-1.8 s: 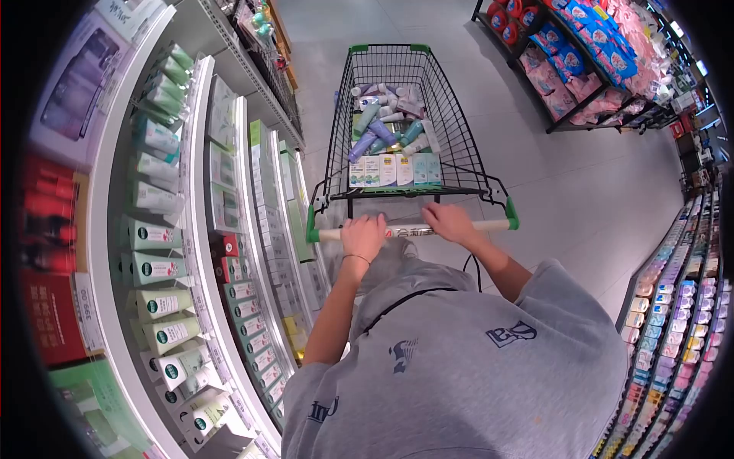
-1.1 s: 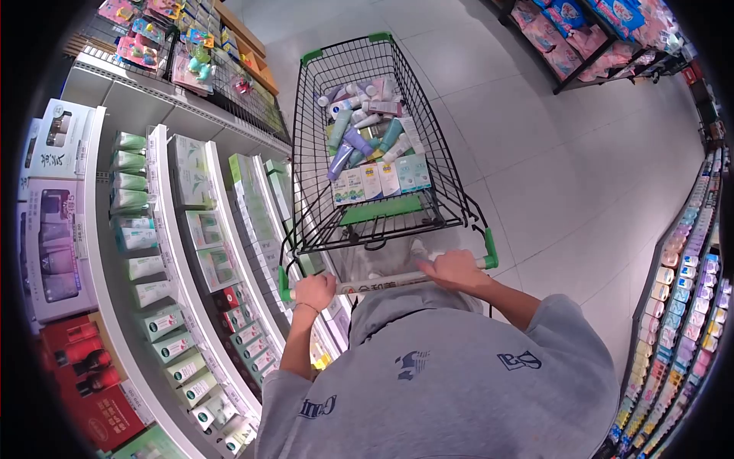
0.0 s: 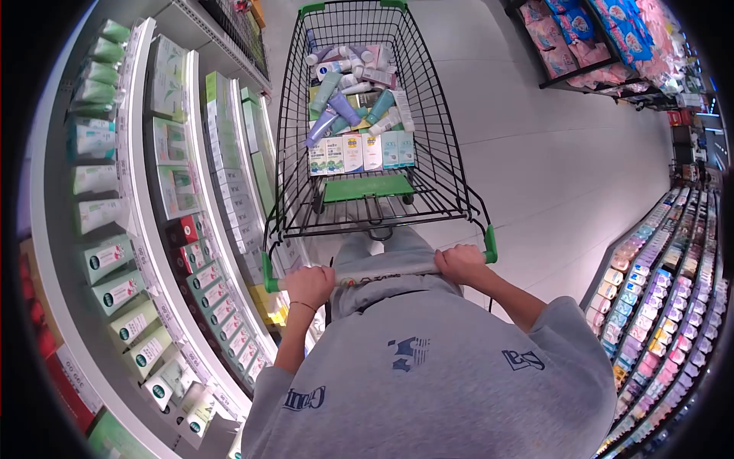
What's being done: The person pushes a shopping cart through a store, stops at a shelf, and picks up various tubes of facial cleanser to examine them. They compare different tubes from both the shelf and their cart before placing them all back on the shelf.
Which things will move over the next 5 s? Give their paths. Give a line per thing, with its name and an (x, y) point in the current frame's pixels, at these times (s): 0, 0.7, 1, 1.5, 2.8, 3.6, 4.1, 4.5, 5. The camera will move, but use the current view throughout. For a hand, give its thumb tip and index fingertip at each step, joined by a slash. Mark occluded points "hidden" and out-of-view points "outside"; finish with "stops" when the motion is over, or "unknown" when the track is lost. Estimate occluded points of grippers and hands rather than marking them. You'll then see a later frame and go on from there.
black wire shopping cart with green trim: (367, 143) (353, 161) (351, 125) stops
white and light green cleanser tube: (385, 123) (385, 123) (385, 123) (385, 135) (338, 144) (299, 207) (260, 255) (269, 343) (291, 401)
white and grey-green cleanser tube: (404, 110) (404, 110) (404, 110) (399, 118) (374, 127) (365, 172) (330, 206) (263, 291) (203, 392)
left hand: (325, 268)/(318, 282) (318, 298)/(314, 309) (329, 277)/(323, 286) (379, 148)/(376, 141) (332, 169)/(360, 165) (316, 261)/(308, 249) (273, 312)/(259, 291) (295, 373)/(276, 361) (314, 414)/(293, 408)
right hand: (439, 256)/(452, 267) (398, 173)/(398, 176) (391, 155)/(401, 146) (388, 146)/(404, 130) (402, 154)/(385, 143) (380, 214)/(364, 209) (313, 267)/(303, 248) (284, 339)/(263, 325) (233, 417)/(203, 408)

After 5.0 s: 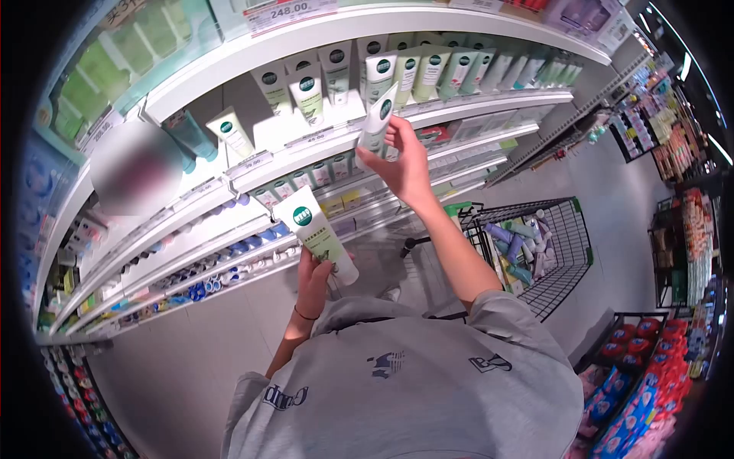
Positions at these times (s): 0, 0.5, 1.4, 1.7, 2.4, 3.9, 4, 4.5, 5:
black wire shopping cart with green trim: (528, 255) (528, 255) (528, 255) (528, 255) (528, 255) (526, 260) (525, 261) (514, 263) (509, 271)
white and light green cleanser tube: (315, 233) (276, 230) (270, 217) (253, 127) (282, 104) stops
white and grey-green cleanser tube: (377, 124) (334, 87) (326, 89) (334, 82) (343, 80) (344, 88) stops
left hand: (329, 265)/(330, 236) (283, 257)/(286, 231) (281, 237)/(282, 218) (267, 146)/(267, 132) (287, 114)/(275, 109) (460, 268)/(463, 259) (482, 263)/(484, 255) (478, 263)/(462, 257) (465, 285)/(454, 283)
right hand: (360, 153)/(381, 118) (313, 114)/(349, 85) (312, 106)/(346, 76) (319, 99)/(350, 73) (329, 99)/(359, 76) (506, 343)/(512, 341) (506, 342)/(504, 342) (495, 339)/(485, 351) (491, 356)/(484, 367)

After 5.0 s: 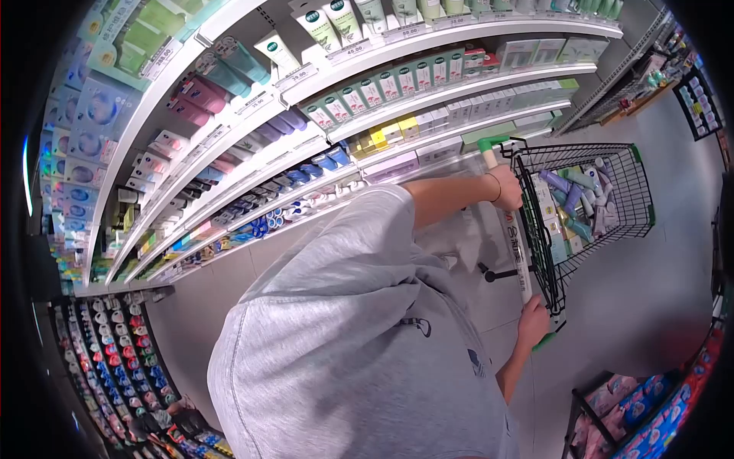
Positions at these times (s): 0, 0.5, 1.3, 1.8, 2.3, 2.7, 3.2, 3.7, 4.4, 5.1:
black wire shopping cart with green trim: (568, 212) (538, 225) (423, 295) (355, 321) (314, 292) (291, 277) (261, 293) (255, 302) (285, 284) (315, 298)
left hand: (512, 202)/(501, 200) (464, 238)/(451, 236) (347, 266)/(339, 261) (295, 281)/(291, 273) (266, 284)/(263, 279) (245, 280)/(244, 274) (234, 282)/(232, 277) (230, 281)/(228, 274) (235, 283)/(233, 273) (249, 285)/(245, 275)
right hand: (537, 294)/(529, 310) (491, 334)/(486, 344) (378, 358)/(376, 366) (319, 366)/(319, 372) (296, 351)/(297, 356) (274, 339)/(276, 345) (258, 338)/(261, 343) (251, 336)/(254, 342) (258, 337)/(257, 342) (271, 343)/(270, 347)

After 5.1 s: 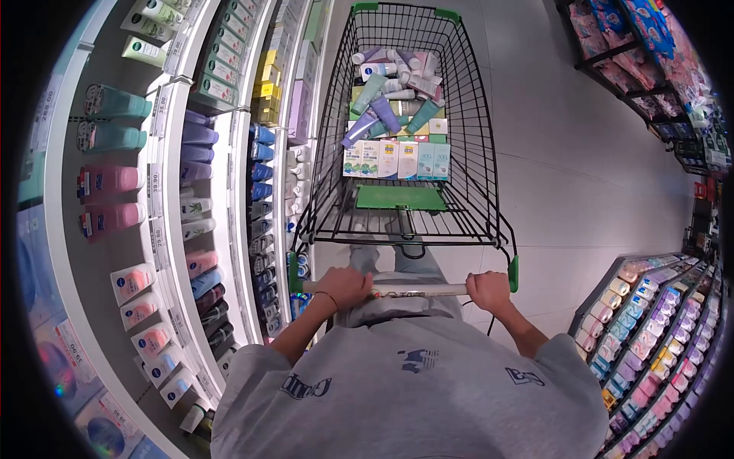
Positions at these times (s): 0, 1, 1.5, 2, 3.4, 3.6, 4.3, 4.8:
purple cleanser tube: (360, 127) (360, 127) (368, 129) (369, 132) (297, 204) (277, 217) (256, 255) (239, 255)
purple cleanser tube: (385, 114) (385, 114) (387, 113) (398, 131) (328, 176) (309, 185) (287, 216) (278, 223)
left hand: (369, 280)/(353, 290) (375, 122)/(374, 123) (366, 134)/(357, 120) (377, 139)/(360, 130) (244, 241)/(245, 221) (221, 252)/(223, 229) (191, 275)/(217, 251) (187, 263)/(208, 275)
right hand: (470, 278)/(475, 288) (396, 123)/(399, 121) (384, 120)/(397, 109) (394, 137)/(409, 131) (292, 188)/(271, 208) (270, 201)/(246, 214) (262, 224)/(234, 260) (268, 226)/(227, 254)

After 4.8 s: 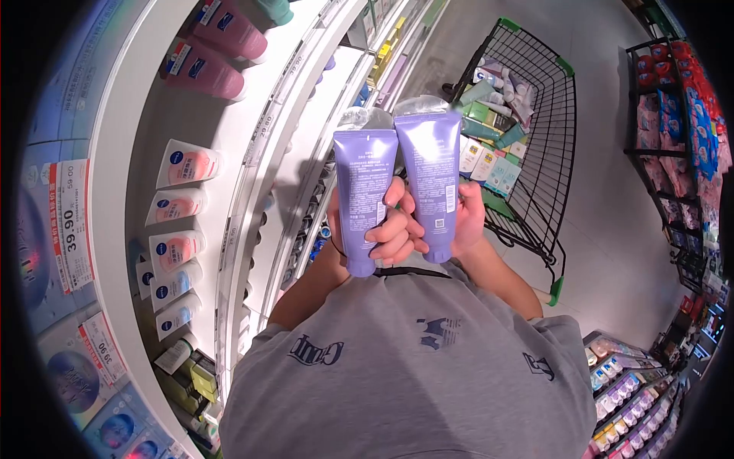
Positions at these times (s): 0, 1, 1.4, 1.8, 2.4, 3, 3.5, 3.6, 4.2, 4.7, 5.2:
purple cleanser tube: (365, 193) (326, 83) (324, 77) (325, 80) (326, 77) (324, 76) (328, 72) stops
purple cleanser tube: (431, 179) (362, 54) (343, 50) (341, 55) (338, 54) (336, 52) (342, 52) stops
left hand: (341, 176)/(390, 202) (343, 84)/(332, 74) (335, 74)/(323, 76) (331, 69)/(310, 74) (333, 66)/(307, 73) (334, 69)/(314, 72) (337, 70)/(319, 68) (334, 81)/(315, 85) (435, 201)/(440, 189) (442, 217)/(448, 198) (495, 138)/(491, 141)
right hand: (463, 181)/(410, 188) (359, 65)/(376, 46) (342, 63)/(354, 39) (342, 66)/(348, 41) (341, 63)/(346, 39) (342, 62)/(349, 38) (354, 74)/(365, 48) (366, 86)/(375, 59) (481, 197)/(481, 191) (468, 216)/(466, 214) (512, 147)/(507, 150)

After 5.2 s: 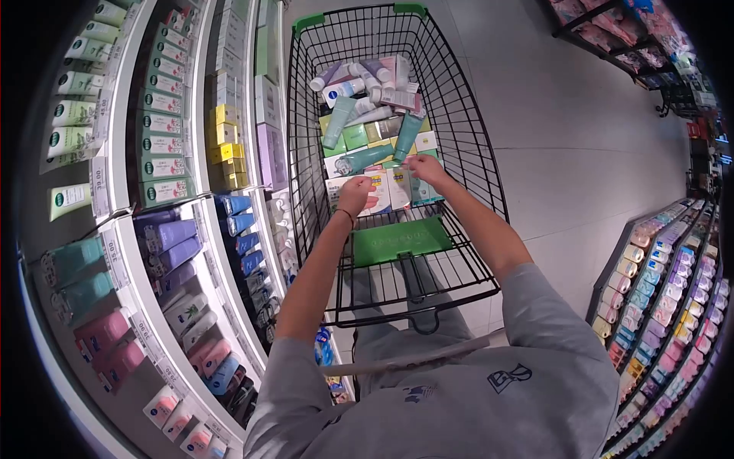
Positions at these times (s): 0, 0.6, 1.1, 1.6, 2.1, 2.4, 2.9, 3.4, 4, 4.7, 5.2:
teal cleanser tube: (365, 160) (363, 160) (365, 163) (345, 266) (262, 414) (246, 412) (240, 415) (169, 382) (83, 282) (95, 279) (95, 279)
teal cleanser tube: (407, 137) (407, 136) (415, 145) (428, 232) (288, 392) (270, 415) (275, 397) (215, 321) (64, 229) (80, 247) hidden
left hand: (370, 180)/(372, 181) (367, 149)/(370, 159) (372, 163)/(362, 167) (339, 283)/(340, 252) (242, 412)/(272, 414) (239, 414)/(258, 415) (224, 414)/(259, 428) (172, 410)/(161, 382) (87, 297)/(83, 296) (97, 291)/(91, 294) (100, 289)/(93, 295)
right hand: (406, 160)/(406, 163) (396, 143)/(410, 151) (408, 155)/(411, 161) (448, 256)/(412, 246) (314, 403)/(271, 407) (294, 440)/(256, 414) (299, 385)/(259, 423) (213, 325)/(199, 329) (66, 269)/(74, 224) (84, 271)/(81, 229) unknown

